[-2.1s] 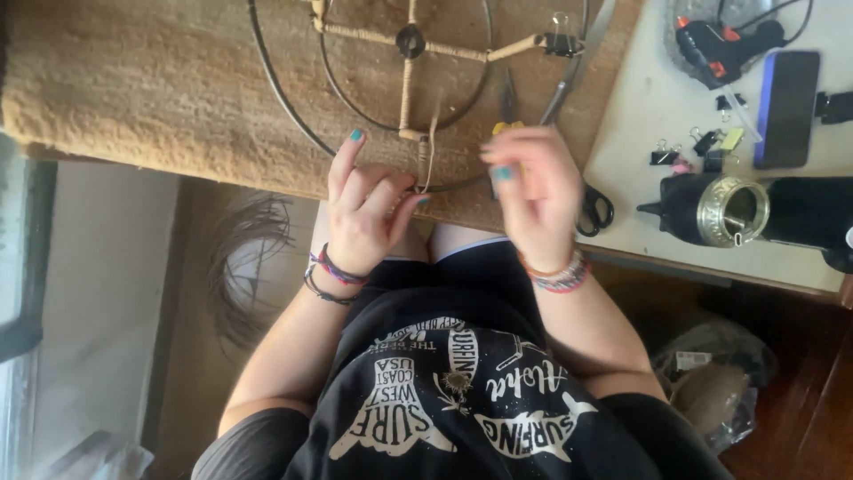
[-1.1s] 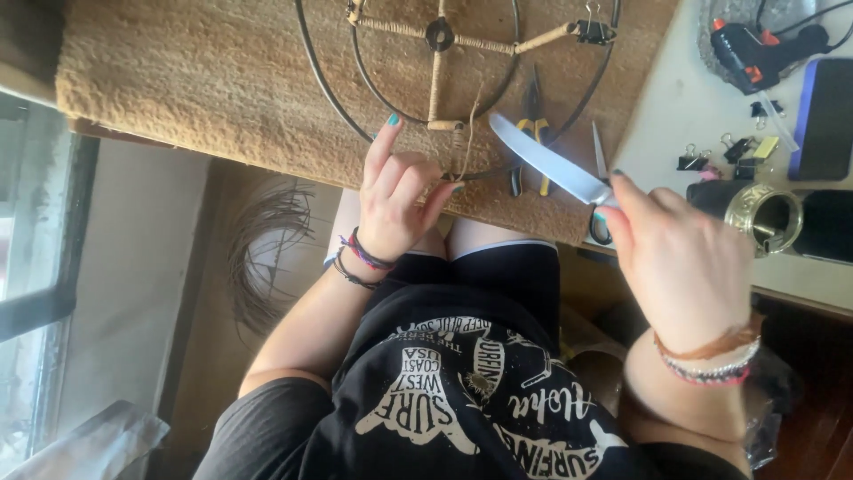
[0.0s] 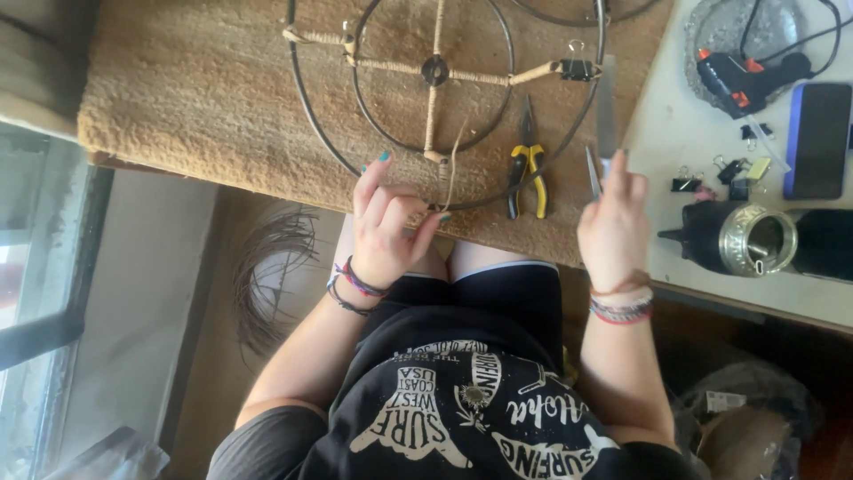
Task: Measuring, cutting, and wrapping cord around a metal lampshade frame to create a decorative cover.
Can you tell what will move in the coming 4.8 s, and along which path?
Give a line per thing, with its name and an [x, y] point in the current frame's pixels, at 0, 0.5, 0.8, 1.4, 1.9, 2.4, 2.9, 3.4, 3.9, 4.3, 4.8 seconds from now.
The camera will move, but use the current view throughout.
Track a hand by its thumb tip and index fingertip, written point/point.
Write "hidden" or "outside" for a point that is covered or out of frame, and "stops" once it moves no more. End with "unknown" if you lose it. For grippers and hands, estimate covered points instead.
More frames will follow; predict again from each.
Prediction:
metal lampshade frame: [435, 71] [436, 70] [438, 70] [446, 66] [449, 68] [456, 71] [455, 68] [451, 72] [448, 69] [453, 73] [450, 77]
silver table knife: [608, 133] [588, 137] stops
black-handled scissors: [594, 180] [594, 180] [594, 180] [594, 180] [594, 180] [630, 208] [615, 218] [567, 236] [513, 228] stops
beige wrapping cord: [452, 171] [443, 174] [448, 167] [435, 164] [435, 166] [431, 172] [434, 167] [435, 173] [436, 176] [439, 179] [446, 172]
left hand: [448, 210]/[423, 209] [437, 207]/[415, 206] [441, 208]/[418, 205] [435, 208]/[420, 180] [431, 203]/[420, 194] [425, 207]/[413, 199] [426, 200]/[414, 195] [431, 205]/[411, 194] [434, 208]/[414, 195] [400, 216]/[399, 185] [440, 203]/[435, 197]
right hand: [603, 194]/[620, 149] [546, 175]/[536, 164] [449, 193]/[452, 183] [426, 175]/[440, 177] [426, 178]/[442, 175] [627, 233]/[640, 204] [607, 257]/[628, 228] [566, 282]/[562, 242] [532, 267]/[517, 232] [535, 263]/[523, 237] [531, 269]/[523, 235]

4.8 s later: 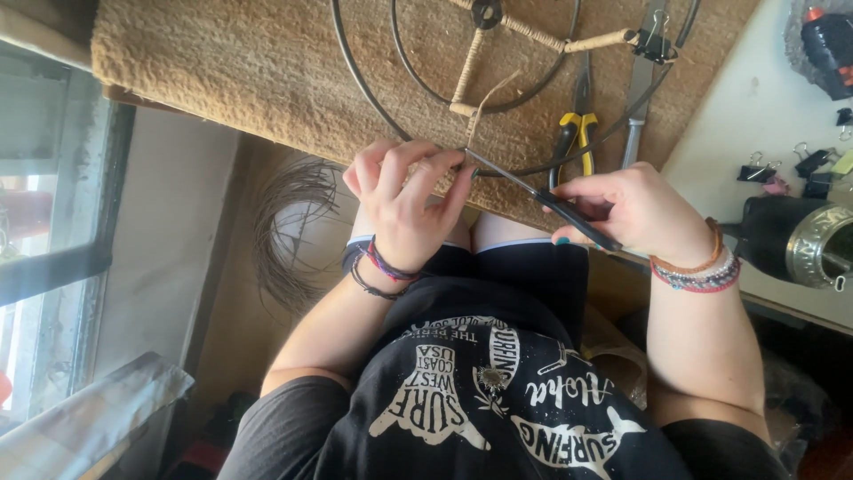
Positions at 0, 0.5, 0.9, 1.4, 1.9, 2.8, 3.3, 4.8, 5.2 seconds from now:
metal lampshade frame: [486, 13] [486, 15] [487, 14] [487, 15] [495, 13] [460, 17] [476, 17] [482, 11] [486, 8]
black-handled scissors: [546, 199] [515, 183] [509, 178] [544, 164] [668, 157] stops
yellow and black pliers: [580, 123] [580, 123] [580, 123] [580, 123] [580, 123] [599, 219] [553, 189] [547, 176] [549, 175]
beige wrapping cord: [473, 129] [479, 143] [479, 143] [470, 139] [461, 128] [451, 142] [470, 146] [478, 143] [479, 143]
left hand: [465, 164]/[460, 158] [473, 156]/[468, 163] [473, 157]/[467, 164] [474, 161]/[472, 163] [479, 158]/[464, 153] [469, 182]/[439, 171] [487, 187]/[455, 176] [476, 170]/[457, 153] [478, 170]/[459, 153]
right hand: [558, 243]/[552, 205] [520, 226]/[532, 190] [511, 215]/[526, 188] [531, 209]/[553, 165] [662, 192]/[683, 177] [643, 246]/[626, 207] [594, 212]/[579, 166] [589, 179]/[577, 159] [590, 181]/[580, 159]

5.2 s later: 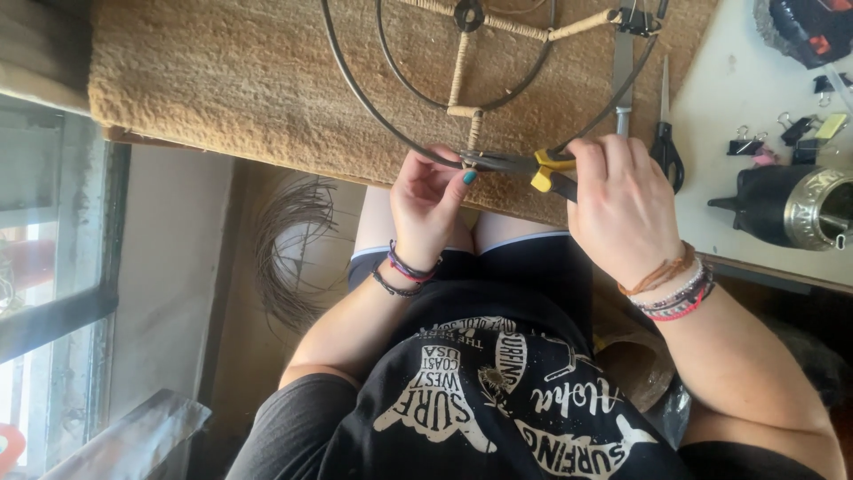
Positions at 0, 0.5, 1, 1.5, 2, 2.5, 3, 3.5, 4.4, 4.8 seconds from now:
metal lampshade frame: [468, 15] [470, 15] [469, 13] [483, 16] [485, 17] [488, 15] [489, 15] [488, 10] [451, 34] [449, 28]
yellow and black pliers: [544, 168] [542, 175] [573, 158] [583, 131] [572, 138] stops
black and orange hot glue gun: [810, 27] [810, 27] [810, 27] [810, 27] [810, 27] [785, 46] [734, 82] [789, 31] [674, 95] [567, 142]
beige wrapping cord: [473, 144] [473, 142] [470, 144] [468, 146] [461, 147] [465, 150] [466, 153] [467, 148] [461, 160] [459, 168]
left hand: [474, 170]/[455, 155] [473, 170]/[454, 155] [470, 174]/[452, 159] [473, 173]/[453, 161] [462, 177]/[447, 161] [471, 182]/[451, 166] [471, 185]/[454, 170] [471, 181]/[452, 165] [462, 194]/[446, 177] [459, 197]/[442, 181]
right hand: [585, 170]/[573, 150] [586, 178]/[571, 161] [580, 185]/[585, 146] [559, 154]/[602, 140] [823, 174]/[828, 125] [798, 92]/[804, 49] [773, 108]/[780, 65] [813, 57]/[839, 57] [680, 152]/[664, 114] [577, 180]/[555, 157]

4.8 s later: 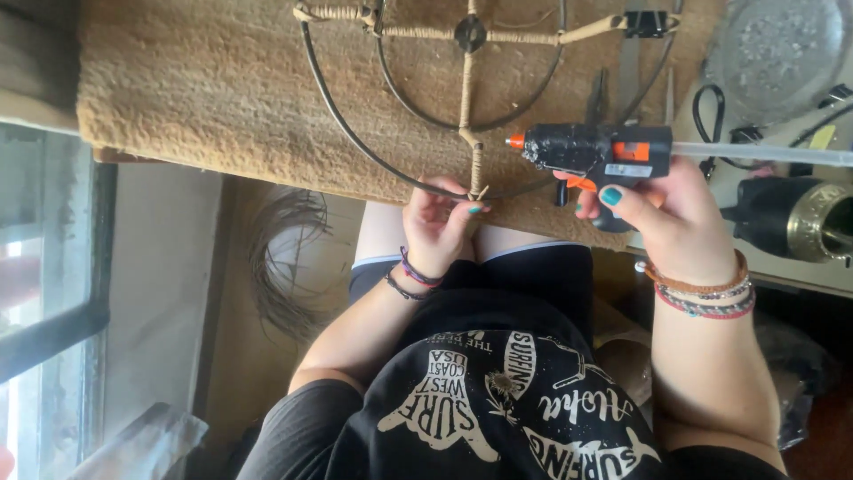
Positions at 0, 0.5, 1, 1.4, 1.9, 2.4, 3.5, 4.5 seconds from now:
metal lampshade frame: [469, 33] [458, 45] [466, 56] [459, 69] stops
black and orange hot glue gun: [597, 155] [604, 182] [581, 202] [580, 207] [583, 213] [585, 213] [583, 211] [579, 207]
beige wrapping cord: [477, 177] [492, 189] [490, 199] [489, 200] stops
left hand: [476, 207]/[459, 190] [494, 215]/[472, 204] [490, 226]/[471, 211] [488, 234]/[468, 218] stops
right hand: [608, 194]/[583, 169] [616, 200]/[623, 172] [593, 223]/[595, 187] [594, 227]/[597, 189] [597, 234]/[604, 190] [599, 231]/[604, 189] [596, 231]/[597, 195] [592, 230]/[594, 184]

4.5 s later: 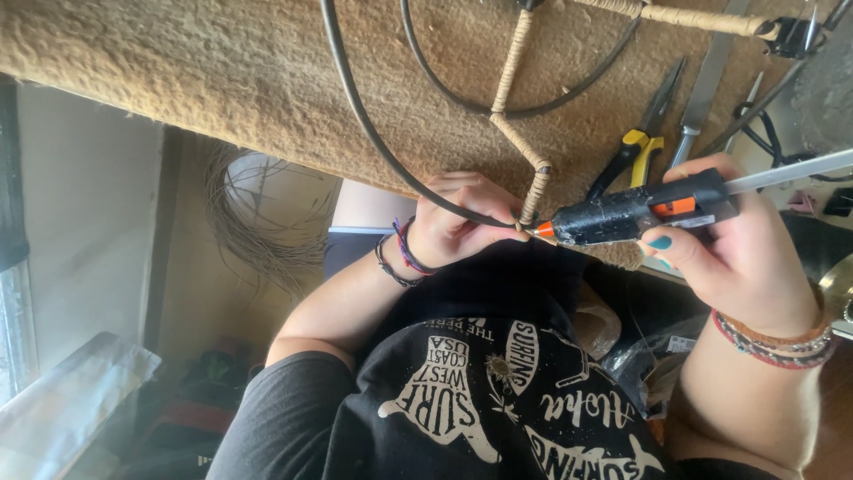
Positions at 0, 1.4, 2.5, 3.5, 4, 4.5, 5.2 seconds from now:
metal lampshade frame: [526, 11] [524, 11] [520, 10] [524, 8] [525, 6] [526, 5] outside
black and orange hot glue gun: [640, 213] [658, 205] [662, 218] [672, 222] [665, 223] [668, 227] outside
beige wrapping cord: [532, 200] [530, 199] [529, 199] [528, 197] [528, 197] [528, 195] [519, 186]
left hand: [527, 239]/[506, 219] [523, 236]/[502, 219] [522, 237]/[500, 217] [523, 234]/[501, 215] [523, 234]/[502, 215] [524, 233]/[502, 214] [518, 219]/[497, 201]
right hand: [647, 241]/[664, 187] [669, 229]/[688, 170] [672, 252]/[702, 183] [673, 252]/[712, 190] [668, 252]/[708, 183] [670, 255]/[708, 185] outside

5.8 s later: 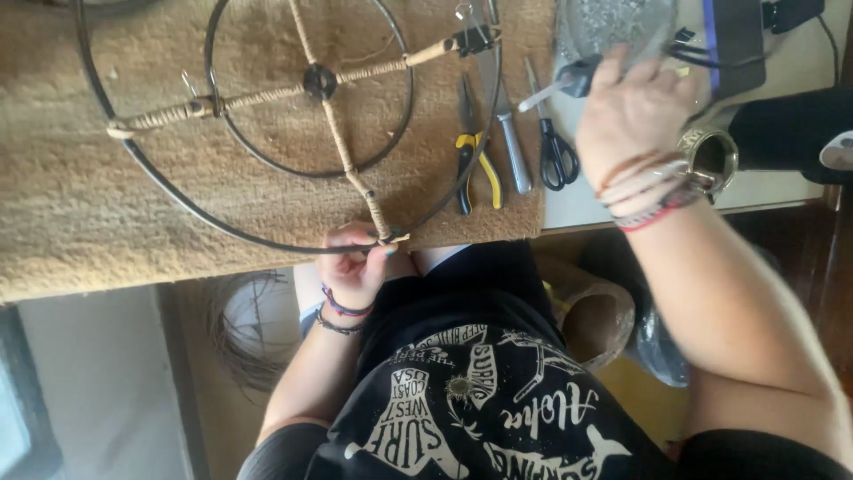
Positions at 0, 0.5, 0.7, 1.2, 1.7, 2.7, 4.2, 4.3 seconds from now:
metal lampshade frame: [319, 83] [305, 87] [300, 85] [298, 98] [300, 101] [296, 113] stops
black and orange hot glue gun: [593, 75] [579, 37] [560, 74] stops
beige wrapping cord: [380, 221] [376, 224] [371, 224] [364, 230] [367, 228] [357, 229] [336, 236] [342, 233]
left hand: [394, 244]/[367, 241] [392, 250]/[363, 244] [384, 250]/[360, 245] [375, 254]/[354, 247] [380, 254]/[358, 246] [370, 252]/[356, 246] [315, 232]/[295, 166] [328, 239]/[320, 174]
right hand: [601, 90]/[629, 40] [575, 90]/[586, 41] [452, 244]/[425, 237] [398, 252]/[374, 251] [397, 253]/[367, 246] [396, 259]/[354, 240] [385, 236]/[349, 242] [385, 236]/[349, 242]

